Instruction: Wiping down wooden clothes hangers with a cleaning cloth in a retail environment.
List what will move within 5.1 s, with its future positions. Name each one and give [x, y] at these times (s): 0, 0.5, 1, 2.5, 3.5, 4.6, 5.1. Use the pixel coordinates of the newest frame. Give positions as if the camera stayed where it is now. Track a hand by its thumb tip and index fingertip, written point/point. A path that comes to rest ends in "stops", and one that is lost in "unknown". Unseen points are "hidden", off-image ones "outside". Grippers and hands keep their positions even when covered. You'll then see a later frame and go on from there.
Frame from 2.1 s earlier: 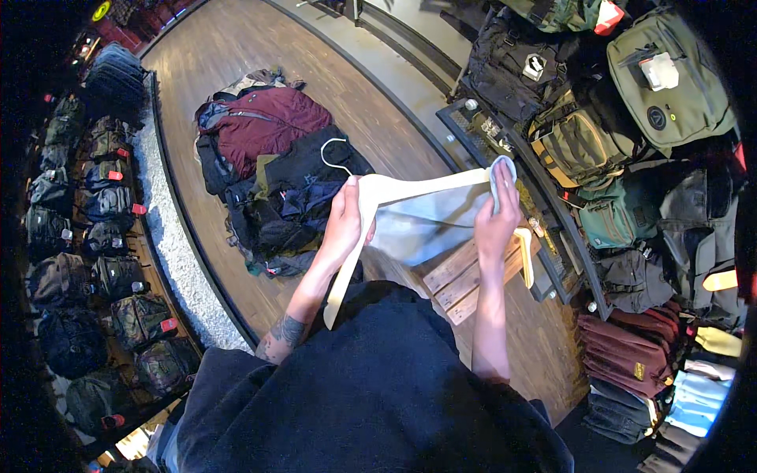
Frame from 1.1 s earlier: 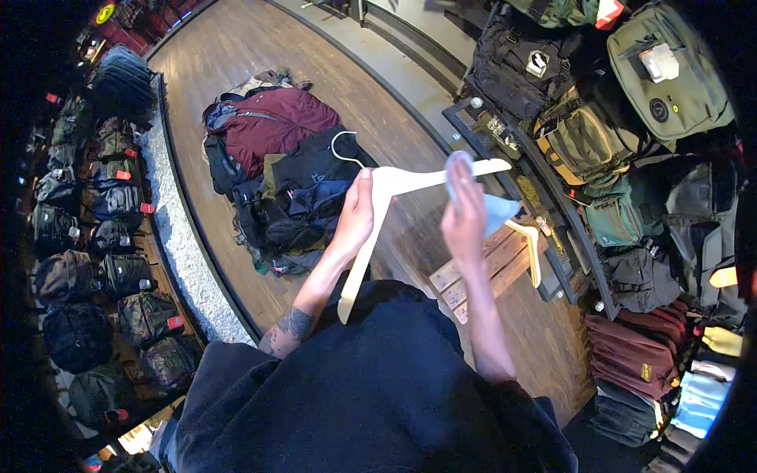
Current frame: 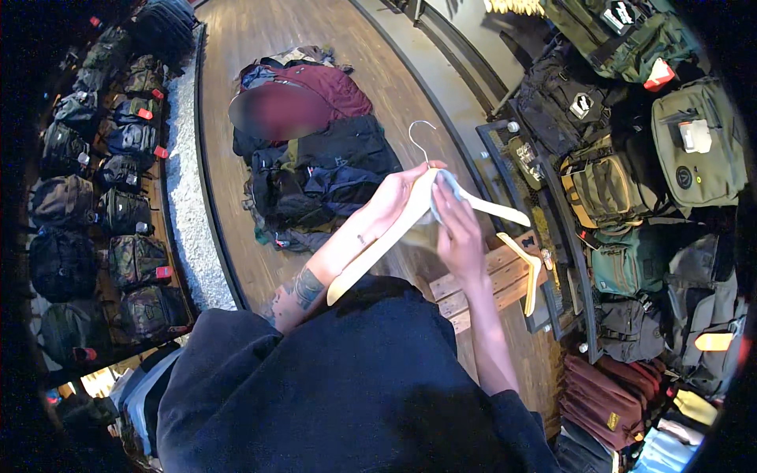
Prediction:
light wooden clothes hanger: [425, 187] [422, 167] [413, 165] [411, 162] [404, 174] [427, 183] [426, 181]
light blue cleaning cloth: [438, 207] [378, 249] [409, 262] [417, 242] [498, 231] [475, 230] [453, 213]
left hand: [423, 163]/[444, 167] [406, 148]/[426, 150] [397, 149]/[416, 149] [397, 143]/[414, 143] [400, 166]/[405, 161] [418, 174]/[434, 179] [414, 170]/[430, 180]
right hand: [443, 221]/[430, 191] [391, 276]/[368, 265] [377, 302]/[351, 291] [385, 277]/[361, 263] [566, 222]/[566, 205] [436, 219]/[438, 187] [480, 206]/[494, 176]

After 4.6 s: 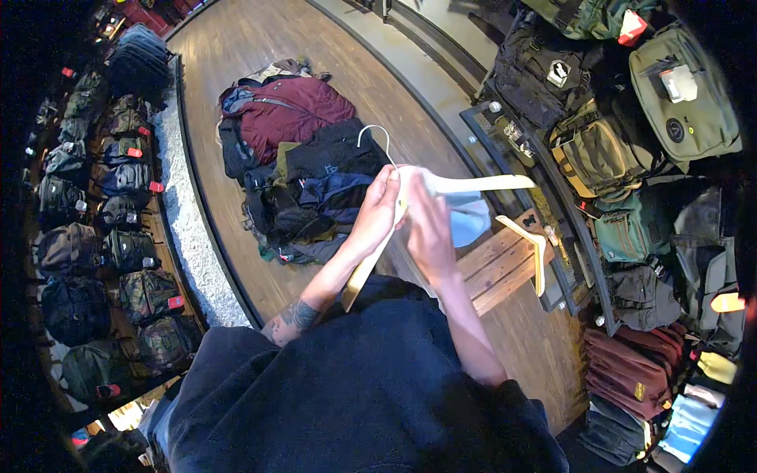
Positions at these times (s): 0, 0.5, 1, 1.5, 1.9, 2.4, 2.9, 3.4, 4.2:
light wooden clothes hanger: [405, 179] [402, 177] [392, 172] [398, 175] [405, 176] [396, 181] [398, 190] [399, 205] [392, 182]
light blue cleaning cloth: [461, 219] [436, 205] [453, 202] [418, 208] [482, 188] [439, 206] [431, 219] [462, 206] [412, 175]
left hand: [393, 171]/[411, 173] [388, 168]/[408, 175] [377, 164]/[395, 173] [383, 165]/[399, 178] [391, 168]/[407, 177] [380, 171]/[398, 180] [387, 181]/[399, 188] [397, 186]/[406, 179] [399, 186]/[399, 167]
right hand: [420, 213]/[415, 181] [463, 193]/[472, 159] [489, 178]/[497, 151] [434, 201]/[430, 166] [439, 191]/[439, 160] [467, 178]/[473, 152] [461, 187]/[464, 161] [405, 192]/[404, 158] [441, 143]/[420, 115]

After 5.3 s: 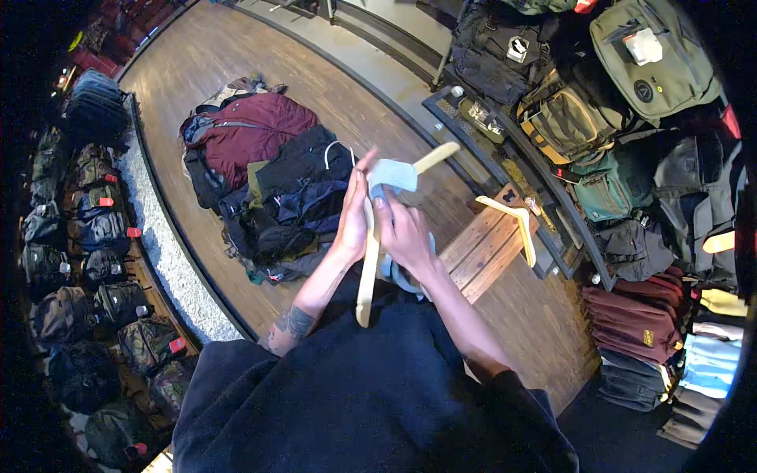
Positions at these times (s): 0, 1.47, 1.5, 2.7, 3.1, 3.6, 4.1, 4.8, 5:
light wooden clothes hanger: [371, 199] [374, 179] [378, 179] [488, 233] [521, 227] [533, 240] [523, 257] [494, 242] [493, 236]
light blue cleaning cloth: [393, 184] [403, 277] [396, 279] [495, 243] [474, 307] [507, 301] [549, 299] [496, 295] [497, 286]
left hand: [357, 171]/[377, 156] [351, 150]/[366, 157] [355, 151]/[369, 157] [480, 200]/[489, 212] [520, 198]/[525, 211] [532, 213]/[537, 226] [520, 234]/[518, 249] [456, 236]/[455, 233] [448, 226]/[449, 221]
right hand: [376, 206]/[378, 191] [374, 315]/[380, 312] [374, 306]/[380, 304] [483, 271]/[480, 265] [464, 323]/[462, 320] [460, 316]/[462, 308] [556, 304]/[556, 296] [499, 290]/[495, 292] [499, 281]/[495, 284]

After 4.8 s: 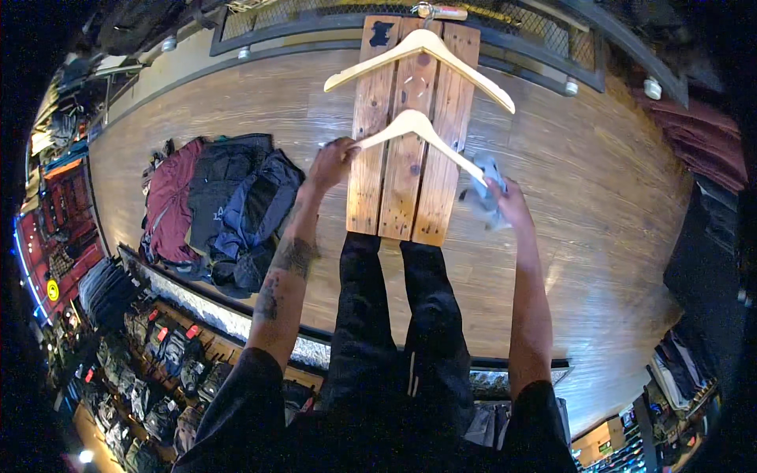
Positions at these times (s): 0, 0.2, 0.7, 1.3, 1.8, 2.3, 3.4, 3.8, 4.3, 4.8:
light wooden clothes hanger: [412, 121] [414, 107] [414, 95] stops
light blue cleaning cloth: [486, 189] [487, 165] [485, 168] [511, 182] [428, 252] [187, 205] [93, 85] [87, 100] [69, 141] [133, 242]
left hand: [359, 152]/[360, 146] [348, 143]/[346, 133] [353, 127]/[352, 119] [353, 139]/[341, 122] [291, 240]/[279, 227] [177, 266]/[174, 264] [71, 163]/[68, 166] [69, 163]/[67, 167] [56, 183]/[59, 181] [94, 205]/[104, 195]
right hand: [486, 180]/[485, 182] [483, 159]/[485, 161] [487, 149]/[489, 150] [523, 163]/[534, 165] [414, 226]/[437, 221] [163, 194]/[189, 181] [77, 92]/[83, 78] [68, 97]/[74, 88] [48, 137]/[54, 125] [120, 230]/[121, 213]

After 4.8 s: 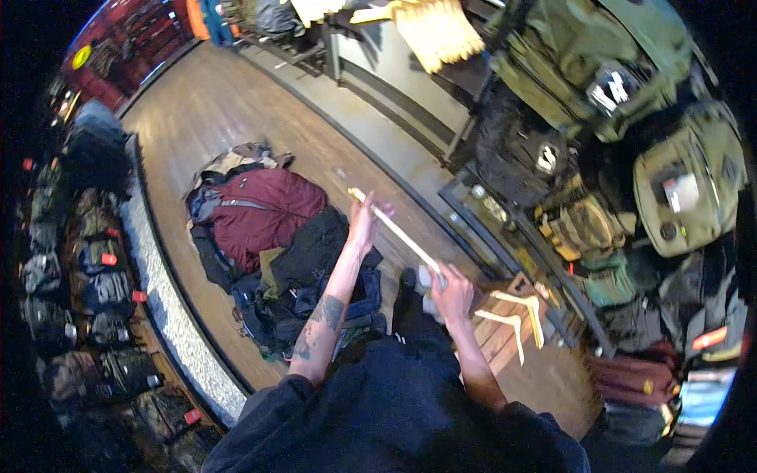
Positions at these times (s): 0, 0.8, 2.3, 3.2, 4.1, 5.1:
light blue cleaning cloth: [428, 287] [479, 408] [510, 446] [504, 431] [504, 445] [523, 453]
light wooden clothes hanger: [381, 215] [486, 397] [516, 472] [521, 467] [526, 467] [526, 470]
left hand: [371, 189]/[372, 194] [460, 356]/[457, 362] [498, 416]/[483, 425] [503, 410]/[488, 423] stops
right hand: [430, 270]/[436, 261] [492, 412]/[500, 404] [486, 450]/[499, 441] [492, 436]/[507, 426] [517, 442]/[531, 434] [509, 438]/[523, 431]

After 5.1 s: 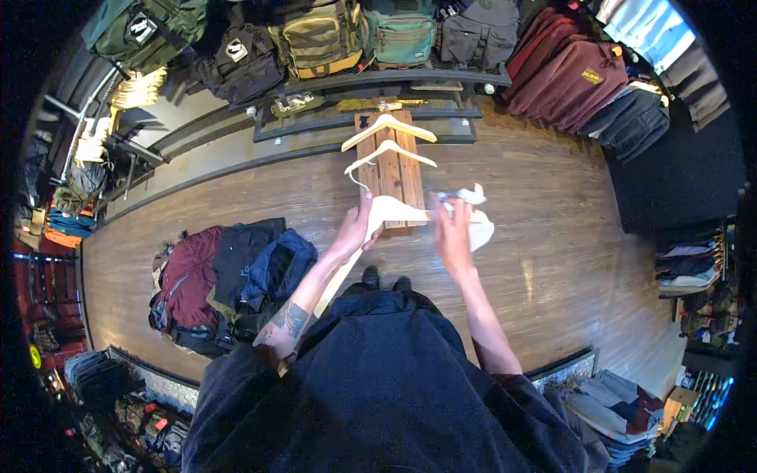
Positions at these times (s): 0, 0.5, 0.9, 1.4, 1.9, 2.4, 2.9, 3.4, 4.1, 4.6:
light blue cleaning cloth: [471, 216] [446, 235] [408, 197] [468, 200] [426, 217] [401, 198] [470, 203] [384, 187] [380, 207] [370, 205]
light wooden clothes hanger: [382, 209] [378, 207] [385, 217] [387, 205] [368, 197] [376, 208] [375, 199] [366, 190] [346, 174] [352, 183]
left hand: [369, 194]/[385, 220] [365, 191]/[380, 219] [380, 190]/[395, 216] [371, 190]/[390, 215] [351, 184]/[374, 206] [367, 185]/[385, 212] [359, 187]/[378, 212] [354, 171]/[384, 180] [329, 173]/[359, 167] [332, 188]/[363, 185]
right hand: [433, 217]/[430, 196] [456, 220]/[458, 201] [389, 223]/[393, 191] [449, 215]/[450, 198] [432, 226]/[429, 204] [397, 227]/[387, 203] [448, 217]/[448, 194] [372, 241]/[365, 219] [373, 241]/[361, 212] [366, 240]/[355, 210]

